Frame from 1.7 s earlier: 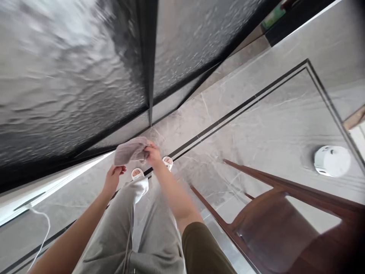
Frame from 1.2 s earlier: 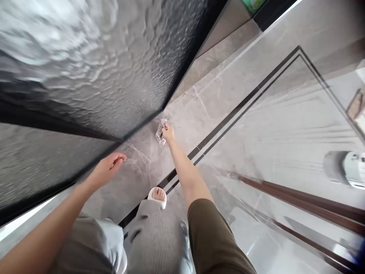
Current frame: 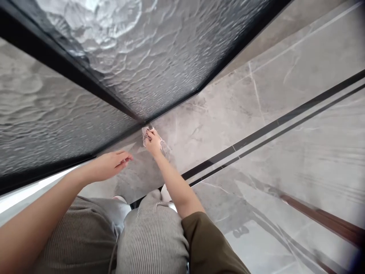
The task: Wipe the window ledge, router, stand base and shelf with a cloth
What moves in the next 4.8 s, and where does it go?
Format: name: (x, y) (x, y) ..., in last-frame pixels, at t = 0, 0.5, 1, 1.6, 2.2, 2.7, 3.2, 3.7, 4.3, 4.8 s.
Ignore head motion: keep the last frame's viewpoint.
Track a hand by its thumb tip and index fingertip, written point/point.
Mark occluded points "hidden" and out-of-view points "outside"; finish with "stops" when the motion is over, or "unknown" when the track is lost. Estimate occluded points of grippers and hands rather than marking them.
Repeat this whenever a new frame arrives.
pink waffle cloth: (147, 135) (126, 144) (107, 159) (139, 161) (149, 128) (103, 156) (197, 107) (166, 113) (204, 238) hidden
left hand: (129, 163)/(133, 162) (108, 191)/(113, 194) (90, 182)/(97, 182) (127, 159)/(130, 155) (120, 176)/(127, 178) (103, 181)/(113, 184) (130, 163)/(137, 161) (141, 153)/(146, 152) (158, 176)/(160, 169) unknown
right hand: (148, 137)/(144, 131) (118, 149)/(116, 146) (111, 158)/(103, 157) (146, 166)/(138, 157) (135, 138)/(133, 136) (104, 163)/(97, 163) (194, 108)/(194, 106) (155, 121)/(152, 118) (195, 225)/(206, 237) unknown

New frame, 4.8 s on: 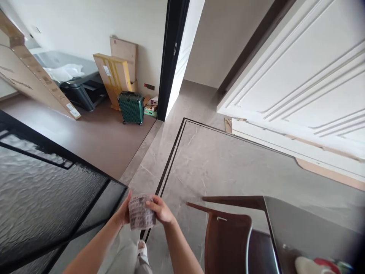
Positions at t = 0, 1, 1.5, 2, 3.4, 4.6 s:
pink waffle cloth: (141, 212) (249, 118) (350, 145) outside hidden hidden
left hand: (135, 190)/(149, 203) (247, 105)/(239, 112) (354, 131)/(337, 135) outside unknown
right hand: (146, 202)/(142, 203) (269, 127)/(266, 129) outside outside unknown

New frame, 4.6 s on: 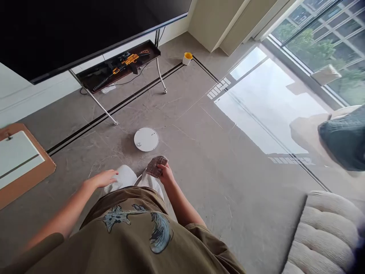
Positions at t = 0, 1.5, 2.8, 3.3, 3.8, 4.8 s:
pink waffle cloth: (156, 166) (141, 84) (156, 108) (156, 114) (150, 102) (137, 74)
orange and black toy rifle: (128, 61) (133, 66) (149, 99) (147, 107) (147, 108) (147, 111)
dark green toy sniper rifle: (104, 76) (118, 71) (127, 84) (135, 117) (137, 123) (137, 128)
black toy pistol: hidden (107, 81) (128, 80) (136, 110) (136, 116) (136, 115)
left hand: (117, 178)/(119, 175) (115, 73)/(109, 73) (131, 91)/(126, 82) (139, 119)/(137, 113) (139, 123)/(136, 118) (94, 80)/(92, 81)
right hand: (156, 164)/(158, 158) (137, 74)/(140, 76) (154, 102)/(155, 104) (152, 110)/(153, 111) unknown

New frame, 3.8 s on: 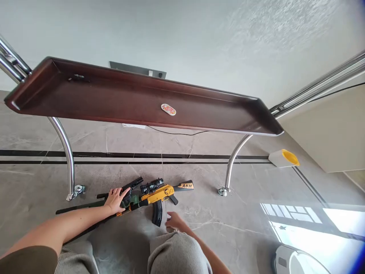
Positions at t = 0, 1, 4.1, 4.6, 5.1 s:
pink waffle cloth: (174, 205) (188, 123) (171, 102) (208, 105) (163, 97)
colorful oval sticker card: (168, 110) (168, 109) hidden hidden (33, 141)
miniature black toy gun: (78, 78) (80, 78) hidden hidden (16, 138)
left hand: (121, 210)/(129, 189) (81, 77)/(80, 77) unknown

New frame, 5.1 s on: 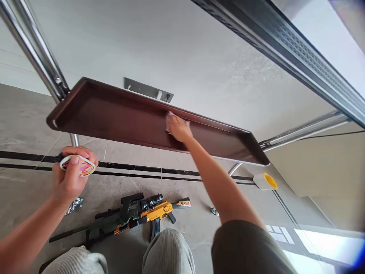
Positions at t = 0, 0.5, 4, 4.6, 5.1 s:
pink waffle cloth: (176, 122) (134, 108) (215, 135) (109, 109) (86, 148)
colorful oval sticker card: (78, 165) (32, 159) (165, 155) (50, 163) (35, 163)
miniature black toy gun: (59, 159) (9, 153) (155, 150) (43, 160) (14, 156)
left hand: (80, 157)/(84, 159) (31, 151)/(42, 154) (167, 156)/(162, 153) (59, 157)/(65, 159) (31, 155)/(47, 157)

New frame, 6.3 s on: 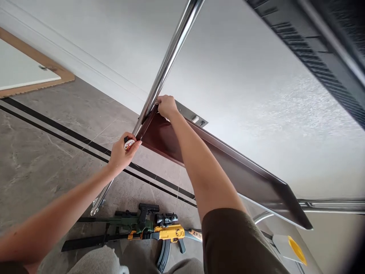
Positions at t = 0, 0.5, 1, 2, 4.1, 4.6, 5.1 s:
pink waffle cloth: (166, 116) (151, 121) (173, 132) hidden (268, 195) (252, 180) (162, 124)
colorful oval sticker card: (129, 144) (131, 145) (120, 144) (220, 179) hidden (167, 150) (145, 135)
miniature black toy gun: (127, 139) (128, 141) (115, 139) (220, 174) hidden (164, 146) hidden
left hand: (141, 141)/(134, 143) (141, 142)/(135, 144) (131, 140)/(126, 140) (222, 176)/(229, 174) unknown
right hand: (161, 103)/(153, 103) (157, 131)/(146, 118) (175, 121)/(164, 116) (240, 158)/(232, 151) (267, 189)/(260, 180) (239, 159)/(239, 156) (156, 124)/(151, 114)

